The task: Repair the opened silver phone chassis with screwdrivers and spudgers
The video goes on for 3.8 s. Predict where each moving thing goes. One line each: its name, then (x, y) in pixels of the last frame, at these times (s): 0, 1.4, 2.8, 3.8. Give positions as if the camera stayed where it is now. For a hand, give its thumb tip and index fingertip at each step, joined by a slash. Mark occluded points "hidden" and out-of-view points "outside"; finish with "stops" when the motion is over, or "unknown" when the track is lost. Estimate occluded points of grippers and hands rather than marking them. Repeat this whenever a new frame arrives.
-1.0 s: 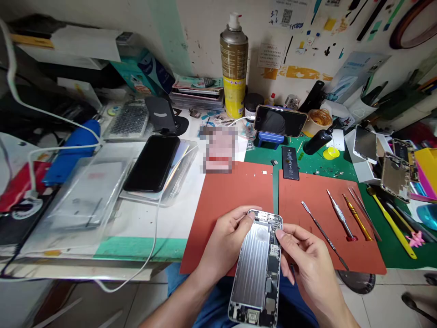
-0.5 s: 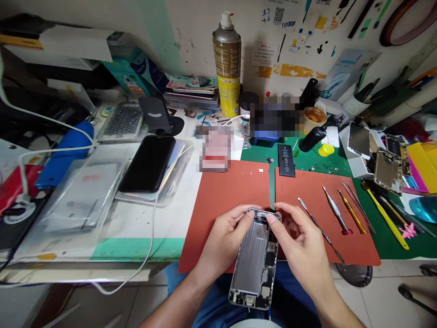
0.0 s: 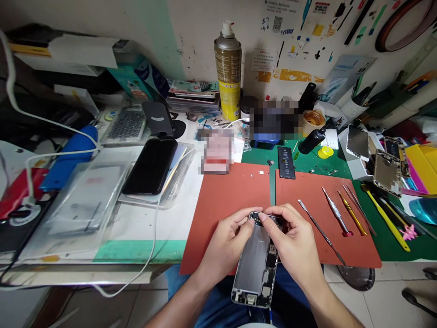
opened silver phone chassis: (257, 261) (258, 259) (257, 257) (257, 252)
left hand: (259, 219)/(264, 212) (259, 219)/(262, 209) (255, 221)/(261, 204) (255, 221)/(260, 203)

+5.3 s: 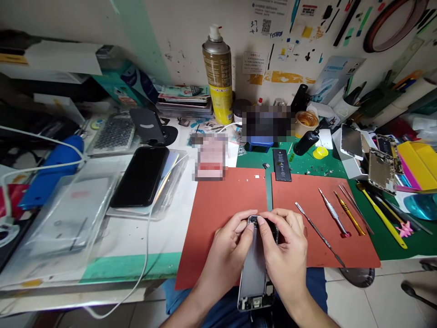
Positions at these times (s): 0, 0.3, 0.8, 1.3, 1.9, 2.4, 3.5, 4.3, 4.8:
opened silver phone chassis: (257, 262) (257, 261) (257, 249) (251, 244) stops
silver screwdriver with red cap: (333, 213) (333, 213) (333, 213) (333, 213) (333, 213) (333, 213) (329, 208) (305, 208) (294, 167)
left hand: (254, 223)/(255, 214) (254, 217)/(255, 216) (243, 210)/(243, 201) (240, 234)/(242, 212) (239, 230)/(241, 207) (237, 231)/(241, 209) (237, 231)/(246, 204) (235, 230)/(239, 206) (223, 228)/(232, 226)
right hand: (263, 219)/(257, 216) (272, 227)/(270, 217) (272, 229)/(267, 230) (266, 224)/(266, 231) (247, 200)/(249, 201) (247, 201)/(247, 201) (337, 215)/(337, 219) (296, 218)/(308, 215) (285, 161)/(314, 144)

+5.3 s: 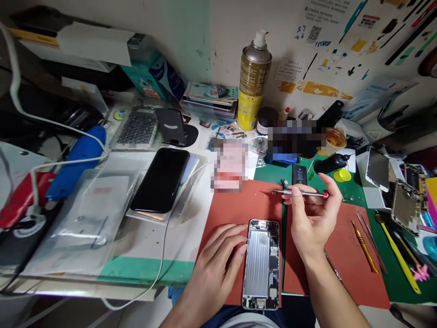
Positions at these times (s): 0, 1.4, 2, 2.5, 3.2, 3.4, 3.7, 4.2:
silver screwdriver with red cap: (300, 193) (282, 194) (265, 227) (267, 231) (275, 235) (279, 242) (278, 243) (280, 247)
left hand: (241, 246)/(250, 244) (237, 244)/(247, 238) (238, 241)/(237, 232) (235, 241)/(236, 242) (234, 244)/(238, 243) (234, 244)/(237, 244) (234, 243)/(238, 243) (234, 244)/(241, 246)
right hand: (293, 191)/(315, 176) (277, 196)/(292, 180) (267, 226)/(277, 205) (269, 230)/(279, 211) (279, 239)/(293, 218) (279, 245)/(296, 225) (276, 248)/(295, 228) (278, 252)/(298, 232)

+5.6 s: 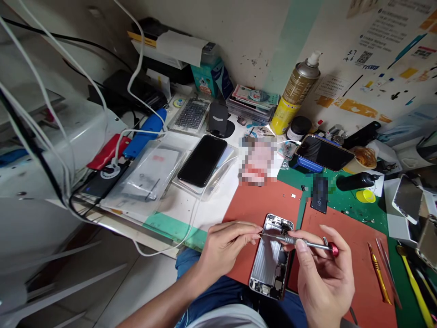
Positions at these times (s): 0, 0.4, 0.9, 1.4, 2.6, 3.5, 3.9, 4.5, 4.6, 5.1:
silver screwdriver with red cap: (298, 241) (298, 244) (300, 241) (294, 233) (294, 234) (291, 232) stops
left hand: (252, 232)/(262, 233) (252, 235)/(263, 237) (255, 230)/(263, 229) stops
right hand: (301, 243)/(320, 228) (303, 245)/(320, 230) (305, 242)/(323, 228) (298, 234)/(316, 221) (296, 235)/(314, 222) (297, 230)/(308, 219) (295, 230)/(305, 218) stops

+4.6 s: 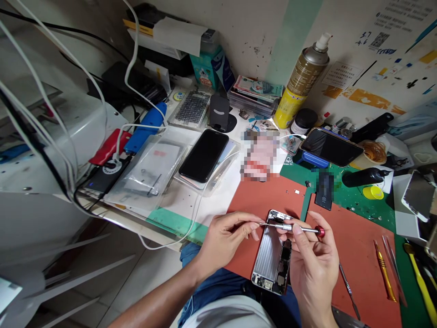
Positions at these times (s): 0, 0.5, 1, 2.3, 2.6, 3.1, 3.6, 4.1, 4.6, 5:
silver screwdriver with red cap: (293, 228) (292, 228) (292, 228) (307, 220) (309, 218) (299, 215) (295, 213) (290, 214) (288, 210) (307, 212)
left hand: (256, 223)/(262, 222) (256, 223)/(264, 223) (256, 224)/(264, 223) (273, 238)/(275, 215) (271, 237)/(275, 214) (270, 237)/(275, 215) (270, 236)/(274, 216) (267, 237)/(272, 223) (267, 237)/(271, 225) (270, 237)/(275, 214)
right hand: (299, 227)/(309, 216) (298, 227)/(308, 215) (297, 226)/(306, 215) (305, 226)/(325, 206) (307, 225)/(327, 204) (297, 219)/(304, 198) (295, 217)/(299, 196) (289, 215)/(284, 201) (286, 210)/(283, 200) (307, 212)/(321, 197)

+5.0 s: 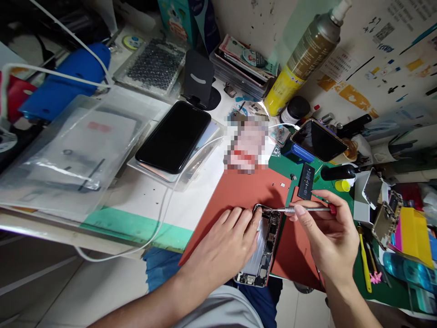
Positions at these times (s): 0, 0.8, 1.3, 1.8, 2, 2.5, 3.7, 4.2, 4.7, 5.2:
silver screwdriver with red cap: (298, 210) (297, 236) (298, 240) (304, 249) (304, 250) (306, 260) (302, 252) (301, 227) (290, 216) (287, 215)
left hand: (254, 233)/(260, 209) (259, 238)/(270, 235) (260, 240)/(266, 245) (258, 240)/(265, 245) (258, 240)/(265, 244) (259, 240)/(265, 243) (263, 244)/(267, 240) (252, 232)/(261, 224) (250, 232)/(260, 214) (249, 233)/(260, 213)
right hand: (298, 210)/(312, 194) (306, 236)/(312, 219) (304, 240)/(312, 223) (306, 255)/(325, 241) (307, 256)/(326, 241) (299, 264)/(329, 254) (297, 255)/(319, 243) (294, 231)/(324, 218) (284, 220)/(300, 204) (283, 217)/(294, 204)

